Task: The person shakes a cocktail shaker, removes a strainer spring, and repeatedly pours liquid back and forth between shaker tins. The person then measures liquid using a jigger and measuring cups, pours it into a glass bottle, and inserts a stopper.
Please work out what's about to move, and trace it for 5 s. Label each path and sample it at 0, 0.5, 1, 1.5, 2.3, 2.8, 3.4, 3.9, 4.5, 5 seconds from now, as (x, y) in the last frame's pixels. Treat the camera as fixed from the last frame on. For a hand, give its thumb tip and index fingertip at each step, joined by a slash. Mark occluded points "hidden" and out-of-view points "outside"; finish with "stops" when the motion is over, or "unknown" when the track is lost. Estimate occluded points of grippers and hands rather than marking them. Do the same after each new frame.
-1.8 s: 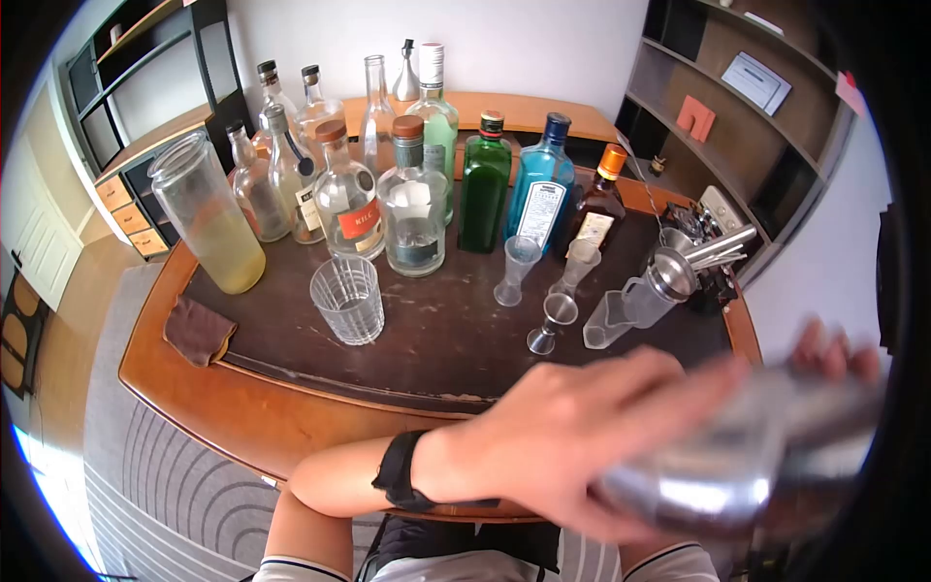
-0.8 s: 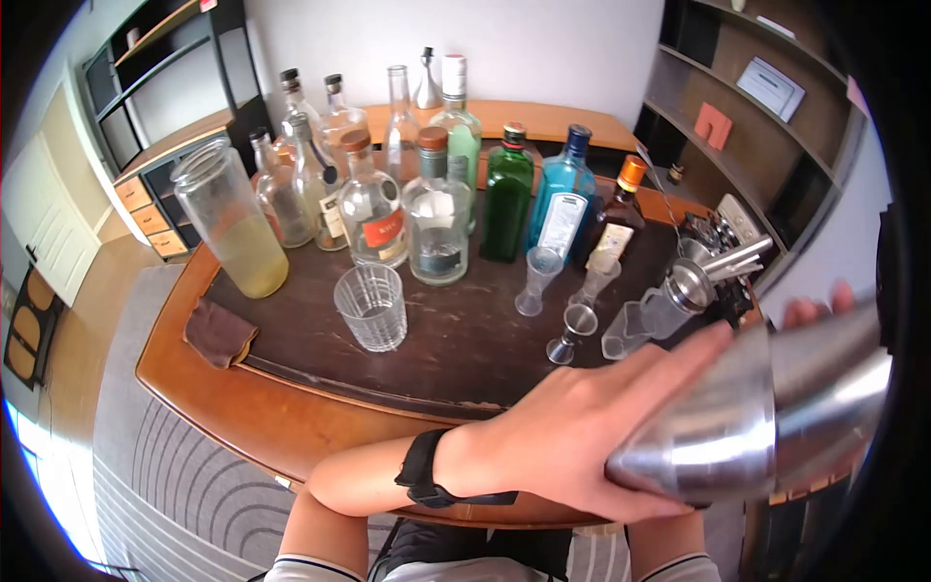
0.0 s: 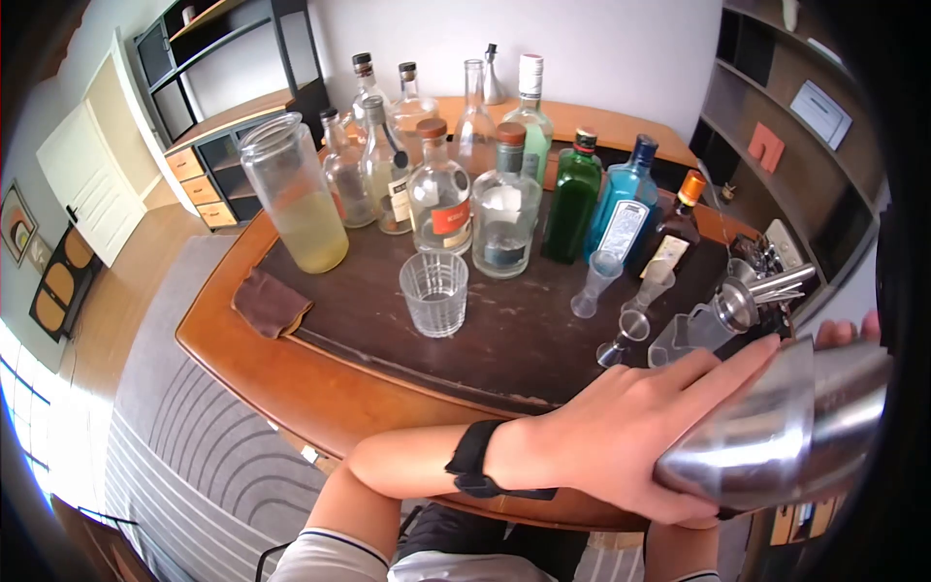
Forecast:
stainless steel cocktail shaker: (797, 422) (806, 440) (767, 512) (758, 529) (763, 538) (761, 527) (776, 506) (752, 523) (777, 491) (759, 523)
left hand: (671, 522)/(772, 366) (677, 531)/(774, 369) (677, 528)/(784, 390) (656, 551)/(785, 424) (653, 562)/(793, 476) (662, 562)/(800, 496) (669, 534)/(801, 407) (663, 557)/(795, 483) (658, 535)/(795, 402) (656, 546)/(793, 439)

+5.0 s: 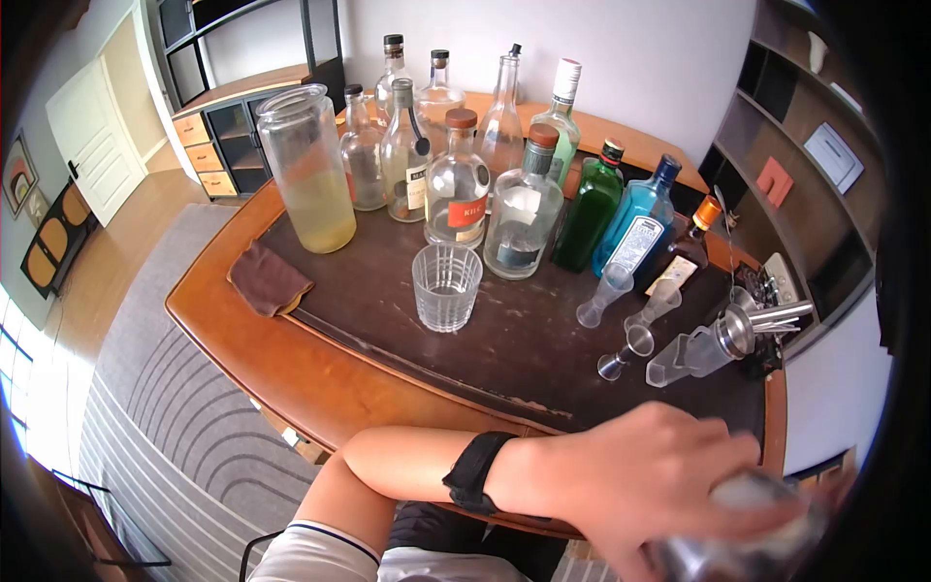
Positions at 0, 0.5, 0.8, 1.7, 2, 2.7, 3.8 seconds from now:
stainless steel cocktail shaker: (756, 535) (797, 430) (785, 328) (719, 206) (526, 251) (484, 367) (449, 459)
left hand: (658, 555)/(797, 458) (696, 507)/(773, 334) (703, 446)/(713, 305) (731, 338)/(645, 164) (251, 139)/(435, 63) (244, 109)/(578, 151) (201, 335)/(461, 255)

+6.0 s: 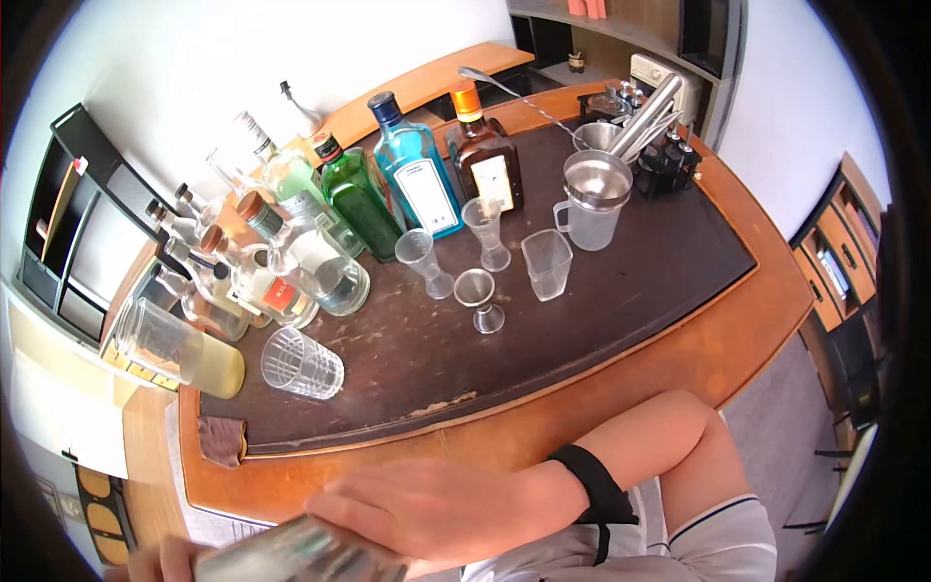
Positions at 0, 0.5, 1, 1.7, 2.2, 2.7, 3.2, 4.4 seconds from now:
stainless steel cocktail shaker: (291, 560) (289, 562) (208, 535) (303, 566) (262, 554) (212, 534) (213, 536) (198, 526)
left hand: (73, 503)/(73, 470) (128, 578)/(122, 565) (112, 555)/(118, 542) (63, 458)/(78, 431) unknown
right hand: (366, 547)/(324, 505) (369, 546)/(315, 484) (380, 541)/(319, 476) (375, 562)/(326, 512) (380, 546)/(317, 481) (372, 559)/(324, 490) (382, 554)/(318, 498) (371, 551)/(338, 503)

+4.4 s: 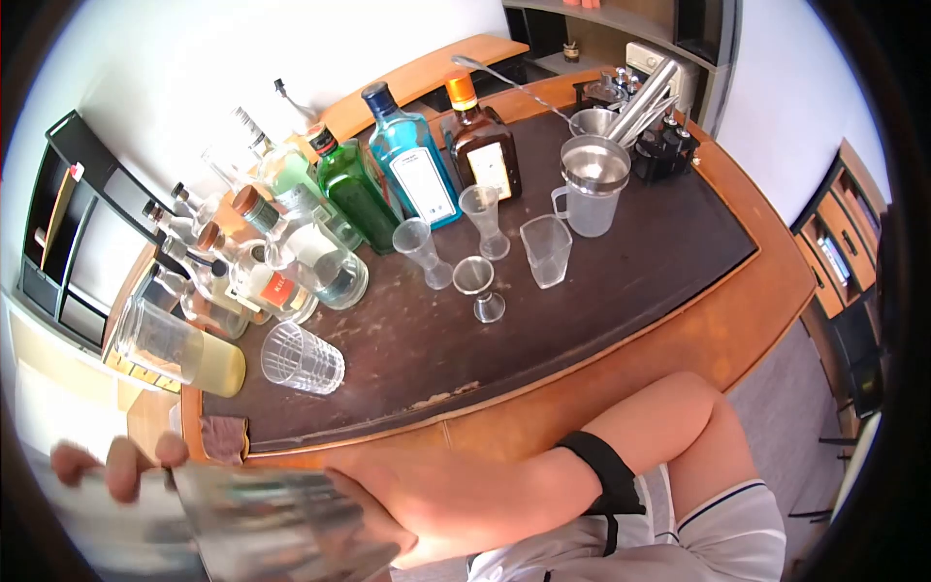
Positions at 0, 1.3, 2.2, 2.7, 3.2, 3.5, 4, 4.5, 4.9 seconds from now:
stainless steel cocktail shaker: (196, 524) (302, 561) (273, 554) (251, 552) (213, 512) (204, 483) (212, 528) (292, 550) (217, 536)
left hand: (107, 542)/(93, 504) (69, 481)/(78, 481) (76, 477)/(86, 467) (81, 495)/(85, 478) (89, 491)/(90, 468) (93, 495)/(93, 467) (96, 502)/(92, 467) (92, 490)/(85, 430) (91, 493)/(80, 415)
right hand: (374, 546)/(339, 498) (378, 551)/(332, 510) (389, 539)/(328, 487) (387, 539)/(336, 475) (368, 530)/(333, 476) (385, 534)/(332, 454) (382, 533)/(330, 472) (378, 533)/(342, 480) (376, 550)/(326, 489)

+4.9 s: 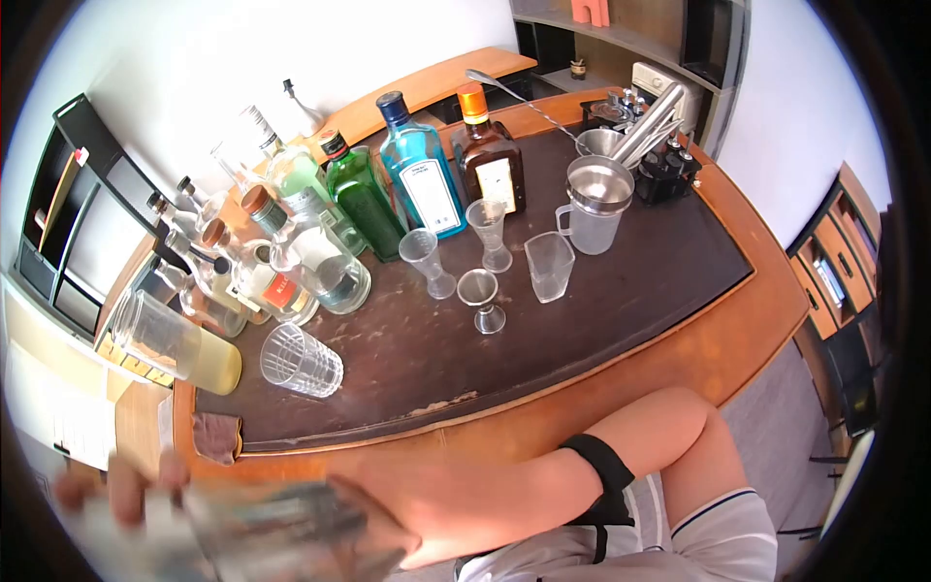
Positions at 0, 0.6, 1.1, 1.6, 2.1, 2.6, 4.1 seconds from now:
stainless steel cocktail shaker: (218, 535) (205, 497) (275, 548) (247, 543) (203, 515) (297, 554) (223, 531)
left hand: (86, 486)/(80, 406) (82, 486)/(69, 368) unknown
right hand: (376, 552)/(329, 491) (376, 528)/(342, 469) (375, 543)/(330, 475) (380, 533)/(346, 482) (381, 525)/(333, 466) (389, 535)/(332, 478) (382, 545)/(327, 485)

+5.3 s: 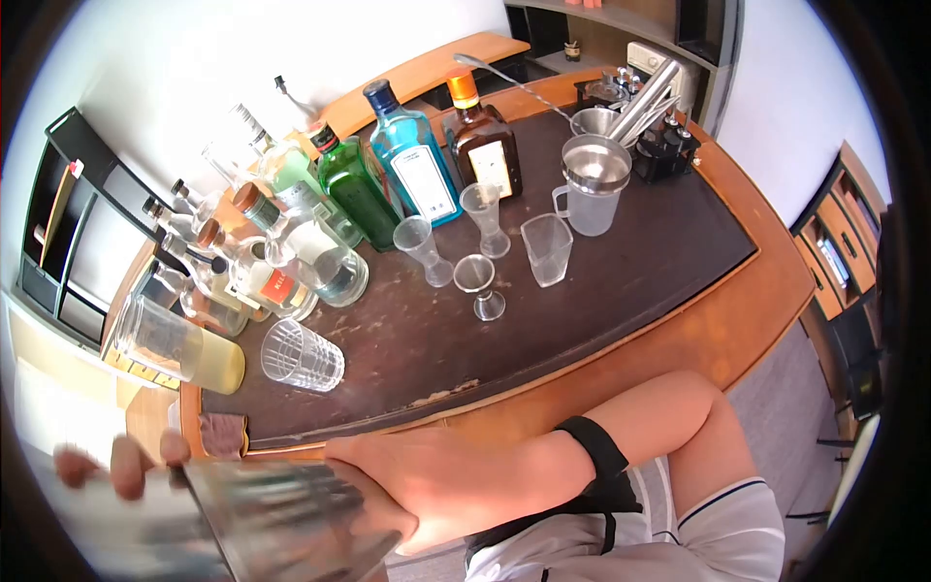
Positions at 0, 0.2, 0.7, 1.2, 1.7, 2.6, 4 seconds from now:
stainless steel cocktail shaker: (211, 524) (253, 551) (301, 547) (203, 517) (217, 527) (269, 542) (311, 555)
left hand: (94, 486)/(128, 467) (92, 488)/(137, 497) (85, 480)/(113, 413) unknown

